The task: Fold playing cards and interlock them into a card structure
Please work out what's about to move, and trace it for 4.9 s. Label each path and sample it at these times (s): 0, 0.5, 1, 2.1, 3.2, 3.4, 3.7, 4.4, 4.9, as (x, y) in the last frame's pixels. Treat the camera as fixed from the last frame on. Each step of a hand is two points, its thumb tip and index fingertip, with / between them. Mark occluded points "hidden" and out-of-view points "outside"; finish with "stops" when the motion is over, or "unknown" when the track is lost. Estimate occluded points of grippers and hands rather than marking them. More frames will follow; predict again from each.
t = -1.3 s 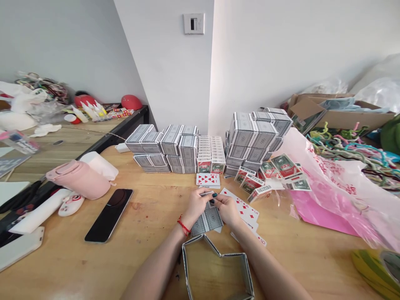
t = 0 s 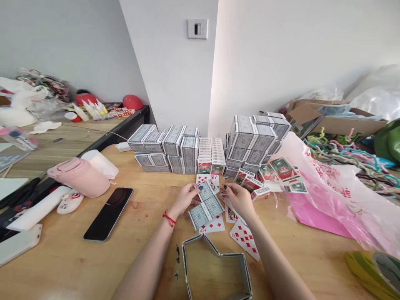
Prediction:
folded interlocked card piece: (206, 206) (198, 191) (202, 191) (203, 190) (199, 191) stops
red diamonds playing card: (213, 225) (209, 222) (223, 202) (229, 191) (222, 198) (221, 199) stops
left hand: (203, 190)/(201, 190) (195, 184)/(195, 181) (198, 189)/(192, 175) (196, 188)/(193, 175) (199, 188)/(196, 181) stops
right hand: (226, 189)/(222, 190) (215, 233)/(213, 208) (222, 207)/(221, 206) (230, 189)/(229, 191) (221, 197)/(222, 200) (220, 198)/(220, 201) (220, 199)/(220, 203) (222, 203)/(221, 205) (221, 204)/(219, 204)

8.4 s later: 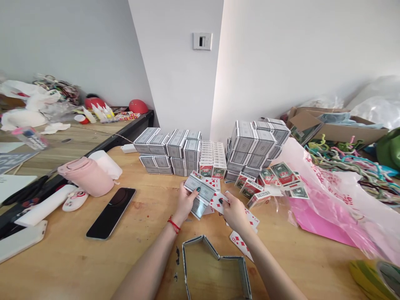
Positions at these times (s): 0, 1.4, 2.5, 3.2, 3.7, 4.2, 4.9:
folded interlocked card piece: (200, 194) (201, 195) (194, 184) (196, 186) (203, 188) (202, 189) (204, 194)
red diamonds playing card: (218, 202) (220, 202) (221, 191) (221, 197) (228, 196) stops
left hand: (199, 190)/(191, 183) (201, 191)/(193, 184) (200, 191)/(198, 184) (195, 189)/(196, 179) (196, 195)/(200, 190) (197, 198)/(200, 191) (202, 199)/(201, 189)
right hand: (224, 202)/(218, 203) (225, 201)/(219, 205) (230, 197)/(218, 190) (218, 203)/(217, 189) (227, 198)/(228, 182) (229, 194)/(229, 193) (230, 197)/(227, 193)

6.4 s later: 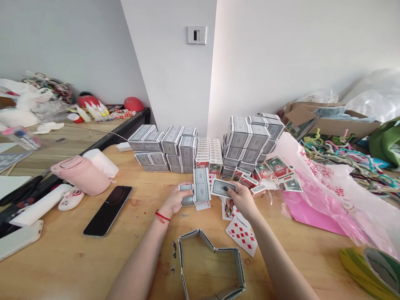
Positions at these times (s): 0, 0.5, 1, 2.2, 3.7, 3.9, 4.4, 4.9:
folded interlocked card piece: (197, 187) (197, 187) (196, 187) (199, 193) (202, 194) stops
red diamonds playing card: (224, 188) (224, 188) (220, 192) (220, 197) stops
left hand: (195, 193)/(194, 185) (195, 193)/(193, 186) (195, 193)/(193, 185) (198, 196)/(196, 188) (200, 199)/(199, 191) stops
right hand: (225, 188)/(223, 187) (225, 187)/(223, 186) (221, 189)/(222, 191) (218, 196)/(221, 198) (216, 196)/(216, 200) (216, 196)/(219, 200) (217, 196)/(221, 204) (216, 197)/(220, 204)

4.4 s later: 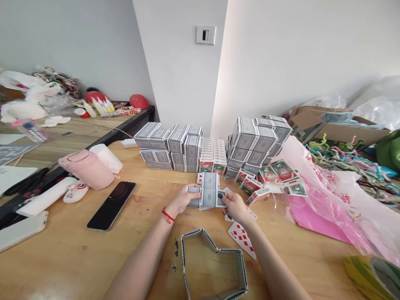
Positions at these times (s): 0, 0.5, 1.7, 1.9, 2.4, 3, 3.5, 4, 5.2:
left hand: (202, 196)/(201, 189) (204, 197)/(203, 190) (206, 195)/(205, 188) (203, 193)/(203, 184) (207, 193)/(203, 186) (208, 196)/(204, 191) (207, 196)/(204, 189) (210, 195)/(208, 192) (212, 196)/(208, 191)
right hand: (220, 196)/(224, 204) (219, 197)/(223, 205) (222, 196)/(224, 201) (222, 194)/(225, 200) (217, 195)/(219, 196) (217, 196)/(219, 195) (218, 197)/(219, 195) (226, 192)/(228, 198) unknown

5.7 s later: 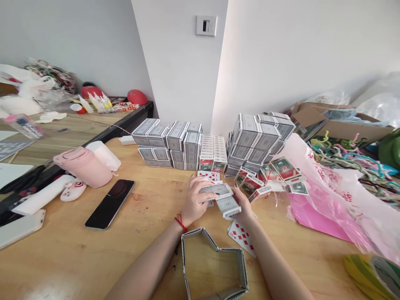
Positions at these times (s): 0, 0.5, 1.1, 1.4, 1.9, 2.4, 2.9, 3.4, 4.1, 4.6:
folded interlocked card piece: (222, 198) (215, 197) (211, 195) (211, 198) (212, 198) (212, 200) (215, 201) (215, 200) (202, 173) (204, 180)
left hand: (211, 195)/(217, 197) (206, 193)/(210, 182) (208, 189)/(209, 182) (210, 191)/(210, 182) (213, 192)/(212, 185) (213, 193)/(213, 186) (214, 192)/(215, 186) (211, 190)/(213, 185) (193, 182)/(194, 176) (192, 184)/(194, 177)
right hand: (233, 187)/(224, 189) (226, 192)/(222, 186) (226, 191)/(218, 192) (223, 197)/(218, 197) (221, 195)/(225, 200) (221, 193)/(222, 194) (224, 189)/(223, 194) (223, 193)/(218, 193) (218, 197)/(215, 197) (204, 209)/(208, 202)

